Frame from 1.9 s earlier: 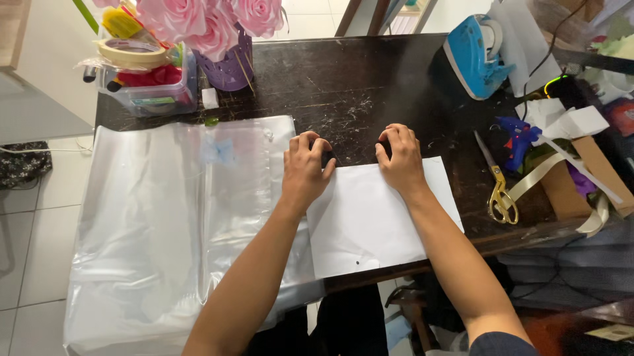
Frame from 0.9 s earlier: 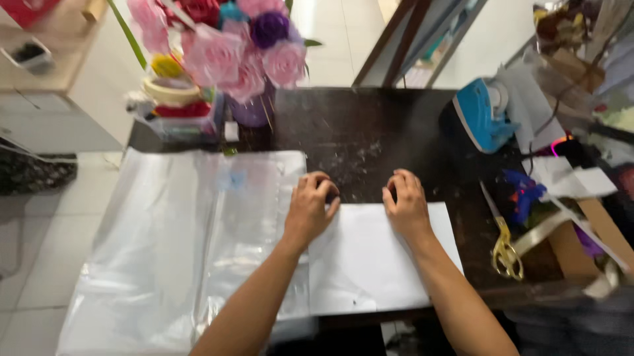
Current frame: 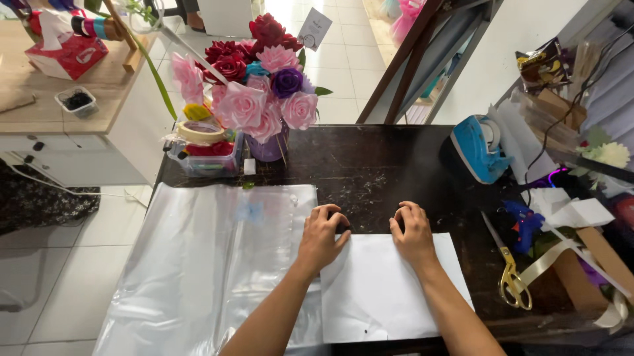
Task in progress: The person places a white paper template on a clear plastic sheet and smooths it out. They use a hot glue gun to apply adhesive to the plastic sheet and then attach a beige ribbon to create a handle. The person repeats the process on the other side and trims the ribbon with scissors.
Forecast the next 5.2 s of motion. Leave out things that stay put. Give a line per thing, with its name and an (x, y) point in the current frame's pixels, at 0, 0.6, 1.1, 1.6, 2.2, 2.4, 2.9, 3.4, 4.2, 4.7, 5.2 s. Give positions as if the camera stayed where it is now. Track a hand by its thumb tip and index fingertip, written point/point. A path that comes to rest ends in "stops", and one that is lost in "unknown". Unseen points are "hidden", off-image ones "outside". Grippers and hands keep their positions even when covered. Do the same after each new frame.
stack of translucent plastic sheets: (218, 272) (218, 272) (218, 272) (218, 272) (218, 272) (218, 272) (217, 289) (212, 294) stops
small light blue ribbon bow: (251, 211) (251, 211) (251, 211) (251, 211) (251, 211) (251, 211) (251, 211) (251, 211) (284, 167) (241, 150) (243, 147)
left hand: (349, 234)/(346, 227) (350, 233)/(347, 227) (349, 232)/(348, 223) (348, 234)/(345, 229) (346, 229)/(341, 227) (349, 240)/(335, 233) (290, 279)/(265, 253) (247, 220)/(244, 220) (242, 244)/(228, 225) (281, 285)/(264, 260) (258, 271)/(260, 267)
right hand: (390, 219)/(397, 222) (393, 219)/(399, 222) (395, 219)/(399, 222) (392, 221)/(399, 227) (378, 230)/(389, 233) (379, 230)/(389, 230) (380, 255)/(375, 236) (376, 250)/(369, 206) (268, 171)/(263, 163) (235, 156)/(233, 146) (269, 201)/(269, 174)

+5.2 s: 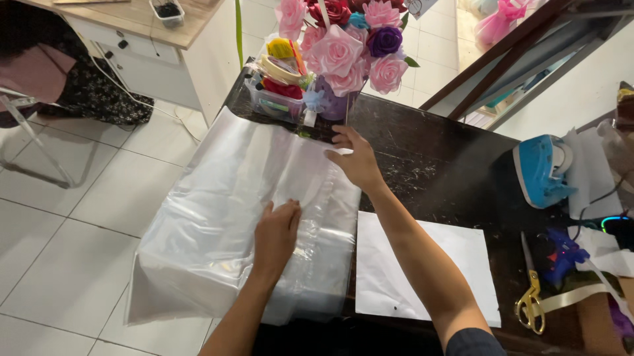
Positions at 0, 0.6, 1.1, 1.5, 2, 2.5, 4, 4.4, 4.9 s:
single clear plastic sheet: hidden hidden hidden hidden hidden hidden (324, 216) (363, 225) (408, 235)
left hand: (302, 213)/(304, 211) (316, 221)/(309, 207) (322, 256)/(297, 217) (307, 240)/(318, 208) (281, 235)/(299, 207) (285, 234)/(298, 203) (283, 226)/(292, 194) (286, 225)/(295, 194) (340, 234)/(323, 210)
right hand: (327, 153)/(334, 128) (303, 197)/(304, 206) (330, 203)/(336, 210) (344, 213)/(359, 189) (343, 187)/(340, 176) (340, 168)/(354, 149) (349, 205)/(343, 214) (428, 183)/(423, 190) (445, 224)/(441, 213)

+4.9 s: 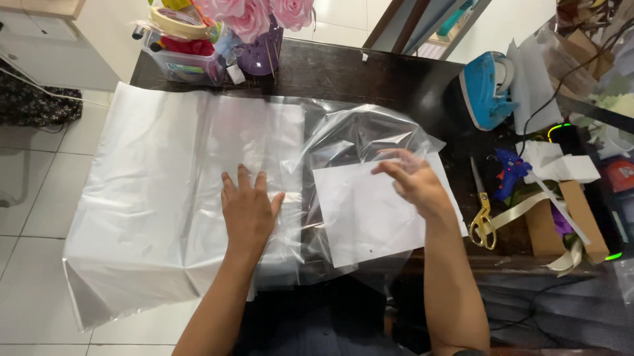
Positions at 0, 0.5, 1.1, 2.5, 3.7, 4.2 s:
white paper template: (386, 208) (393, 211) (393, 203) (379, 203) (382, 203) (398, 214)
single clear plastic sheet: (347, 183) (453, 147) (431, 160) (376, 111) (368, 108) (365, 107)
left hand: (282, 196)/(260, 175) (345, 226)/(347, 179) (374, 205)/(366, 161) (317, 157)/(300, 126) (329, 162)/(348, 148) (332, 169)/(328, 171)
right hand: (379, 164)/(377, 154) (523, 140)/(523, 125) (463, 184)/(463, 162) (466, 177)/(462, 179) (405, 204)/(448, 198) (468, 244)/(473, 237)

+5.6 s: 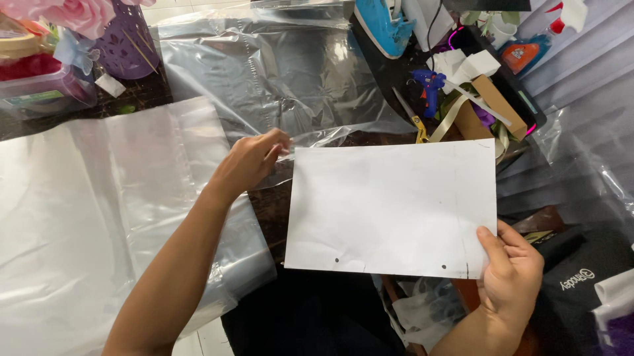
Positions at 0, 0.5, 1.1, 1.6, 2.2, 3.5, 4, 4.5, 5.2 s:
white paper template: (391, 208) (395, 200) (397, 186) (369, 199) (333, 181) (292, 155) (300, 140) (287, 140) (299, 126)
left hand: (285, 147)/(286, 146) (258, 165)/(305, 131) (258, 147)/(284, 134) (267, 154)/(297, 134) (272, 158)/(299, 146) (269, 168)/(302, 147) (272, 168)/(302, 144) (277, 170)/(304, 147) (274, 141)/(279, 115)
right hand: (481, 229)/(486, 216) (478, 227)/(480, 213) (481, 225)/(479, 211) (451, 224)/(450, 211) (387, 220)/(384, 206) (364, 165)/(365, 150) (382, 129)/(379, 123) (338, 150)/(341, 151) (350, 134)/(350, 155)

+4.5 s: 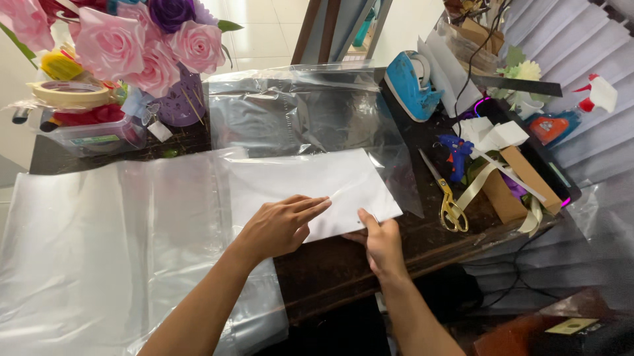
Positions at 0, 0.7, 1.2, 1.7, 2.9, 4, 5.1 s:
white paper template: (311, 195) (324, 181) (324, 182) (325, 188) stops
single clear plastic sheet: (302, 148) (306, 149) (310, 153) (314, 159) stops
left hand: (299, 226)/(328, 206) (300, 198)/(307, 173) (295, 219)/(271, 187) (284, 212)/(265, 183) (232, 197)/(203, 164) (220, 279)/(214, 258) (246, 212)/(245, 205)
right hand: (361, 208)/(363, 209) (373, 193)/(372, 214) (364, 202)/(364, 221) (388, 214)/(383, 229) (376, 209)/(382, 189) (396, 211)/(396, 195) (306, 172)/(299, 167)

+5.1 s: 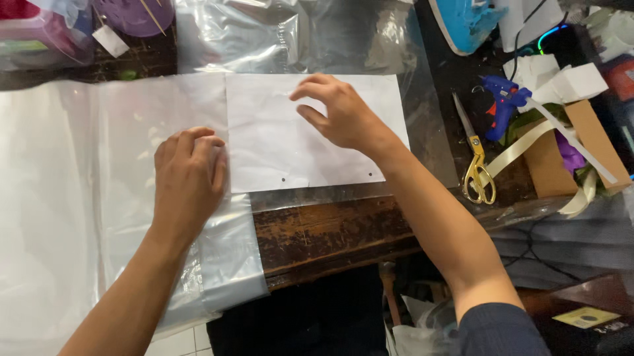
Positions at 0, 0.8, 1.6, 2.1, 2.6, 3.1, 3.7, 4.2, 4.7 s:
left hand: (220, 157)/(219, 147) (228, 164)/(225, 148) (258, 205)/(258, 190) (258, 207)/(251, 192) (248, 205)/(239, 187) (252, 210)/(246, 188) (243, 183)/(234, 174) (246, 191)/(241, 175) (265, 205)/(261, 163)
right hand: (301, 110)/(291, 102) (298, 90)/(289, 88) (402, 206)/(400, 194) (410, 201)/(409, 190) (418, 175)/(423, 163) (384, 142)/(384, 132) (286, 83)/(263, 83) (328, 94)/(322, 88) (397, 180)/(397, 153)

